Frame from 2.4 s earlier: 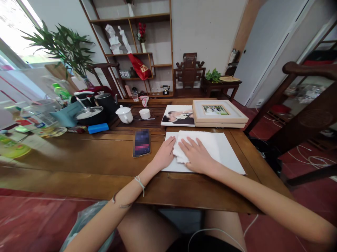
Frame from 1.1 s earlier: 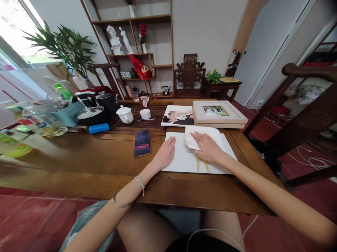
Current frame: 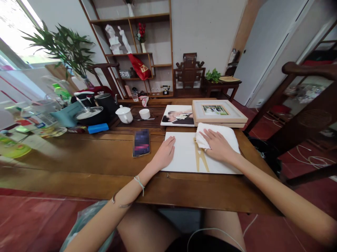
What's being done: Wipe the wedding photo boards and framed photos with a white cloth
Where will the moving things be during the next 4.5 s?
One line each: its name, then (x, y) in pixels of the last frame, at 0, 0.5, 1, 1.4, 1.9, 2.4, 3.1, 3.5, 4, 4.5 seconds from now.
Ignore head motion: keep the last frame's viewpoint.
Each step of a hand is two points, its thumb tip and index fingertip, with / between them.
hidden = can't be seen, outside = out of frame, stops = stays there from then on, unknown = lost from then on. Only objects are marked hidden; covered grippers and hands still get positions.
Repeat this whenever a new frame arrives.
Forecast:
white cloth: (217, 139) (231, 158) (226, 141) (226, 144) (232, 157) (222, 136) (233, 160) (219, 137) (238, 174) (227, 150)
right hand: (206, 147)/(200, 132) (221, 175)/(206, 153) (214, 150)/(206, 135) (214, 153)/(207, 137) (220, 170)/(208, 150) (209, 143)/(204, 130) (221, 174)/(208, 152) (207, 144)/(203, 131) (223, 189)/(209, 162) (214, 158)/(206, 148)

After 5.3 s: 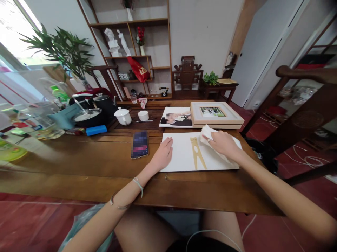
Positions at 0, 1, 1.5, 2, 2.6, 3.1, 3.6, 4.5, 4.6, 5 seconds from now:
white cloth: (221, 141) (191, 134) (182, 131) (191, 160) (188, 150) (192, 143) (193, 160) (218, 150) (219, 151) (222, 153)
right hand: (209, 137)/(212, 141) (184, 139)/(185, 139) (176, 136)/(175, 134) (182, 176)/(175, 162) (177, 165)/(174, 147) (181, 155)/(179, 140) (186, 179)/(174, 161) (216, 164)/(202, 152) (220, 167)/(203, 153) (229, 172)/(204, 155)

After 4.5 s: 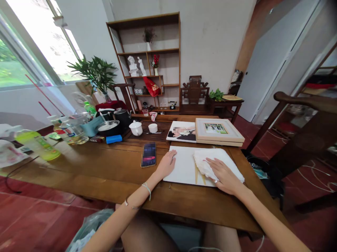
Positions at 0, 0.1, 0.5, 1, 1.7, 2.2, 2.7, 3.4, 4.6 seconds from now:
white cloth: (217, 165) (219, 167) (221, 167) (219, 163) (216, 157) (219, 159) (219, 162) (220, 162) (235, 172)
right hand: (216, 178)/(203, 166) (219, 181)/(204, 167) (226, 187)/(205, 169) (218, 182)/(202, 163) (214, 174)/(205, 158) (217, 172)/(206, 158) (214, 173)/(206, 161) (210, 170)/(204, 158) (234, 190)/(217, 169)

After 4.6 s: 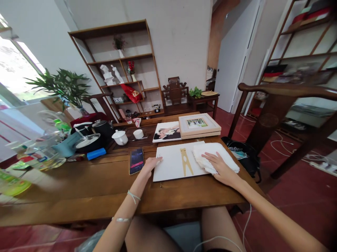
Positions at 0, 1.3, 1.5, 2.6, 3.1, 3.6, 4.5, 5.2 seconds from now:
black wedding photo board with white back: hidden (154, 134) (166, 135) hidden (157, 158) (156, 156) (152, 125) (153, 128)
white wedding portrait board: (167, 131) (167, 131) (167, 131) (167, 131) (166, 130) (165, 130) (159, 123) (163, 129)
right hand: (218, 173)/(201, 159) (187, 163)/(182, 151) (188, 151)/(192, 147) (179, 142)/(179, 139) (167, 140)/(163, 134) (166, 137)/(160, 134) (166, 130)/(161, 128) (165, 138)/(160, 135)

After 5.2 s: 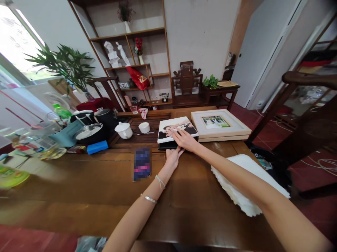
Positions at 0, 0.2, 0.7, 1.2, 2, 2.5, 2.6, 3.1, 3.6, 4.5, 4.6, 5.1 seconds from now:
white cloth: (249, 181) (249, 181) (249, 181) (249, 181) (249, 181) (249, 181) (249, 181) (249, 181) (249, 181) (250, 167) (272, 157) (247, 179)
black wedding photo board with white back: (174, 146) (175, 144) (175, 143) (178, 143) (182, 143) stops
wood-framed garden wedding photo: (216, 122) (216, 122) (216, 122) (216, 122) (216, 122) (216, 120) (216, 120) (219, 119) (221, 120) (191, 181) (195, 185) (212, 186)
left hand: (181, 145)/(172, 148) (184, 143)/(176, 145) (185, 145)/(179, 144) (185, 146)/(180, 143) (187, 148)/(185, 145) (186, 149)/(187, 146) (186, 149)/(187, 147) (188, 148)/(188, 146) (183, 135)/(198, 137) (159, 211)/(158, 200) (165, 214)/(163, 200) (187, 210)/(183, 193)
right hand: (177, 139)/(171, 135) (178, 138)/(173, 134) (178, 138)/(173, 134) (189, 138)/(184, 135) (237, 125)/(242, 127) (239, 121)/(242, 121) (240, 119)/(243, 119) (239, 117)/(244, 118) (257, 126)/(258, 122) (267, 188)/(251, 169) (280, 177)/(269, 164) (254, 198)/(240, 179)

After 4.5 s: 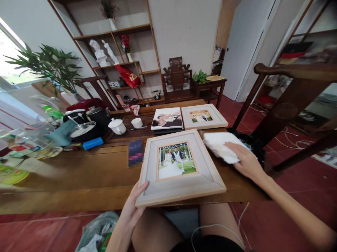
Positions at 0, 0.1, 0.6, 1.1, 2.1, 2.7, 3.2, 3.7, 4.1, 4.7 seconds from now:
white cloth: (224, 145) (239, 135) (218, 152) (216, 153) (189, 168) (176, 173) (167, 160) (168, 151) (168, 152) (167, 160)
wood-framed garden wedding photo: (176, 160) (179, 162) (193, 161) (192, 161) (217, 178) (217, 178) (193, 160) stops
left hand: (149, 183)/(148, 176) (154, 184)/(152, 176) (170, 178)/(169, 170) (169, 176)/(162, 165) (172, 165)/(174, 159) (167, 174)/(176, 160) (162, 171)/(169, 153) (167, 162)/(174, 146) (166, 161)/(174, 147) (163, 172)/(176, 154)
right hand: (235, 158)/(224, 146) (243, 148)/(237, 141) (223, 166)/(211, 151) (222, 166)/(207, 153) (202, 154)/(199, 139) (192, 155)/(185, 156) (207, 144)/(207, 134) (209, 145)/(209, 134) (206, 138)/(204, 131) (208, 143)/(207, 133)

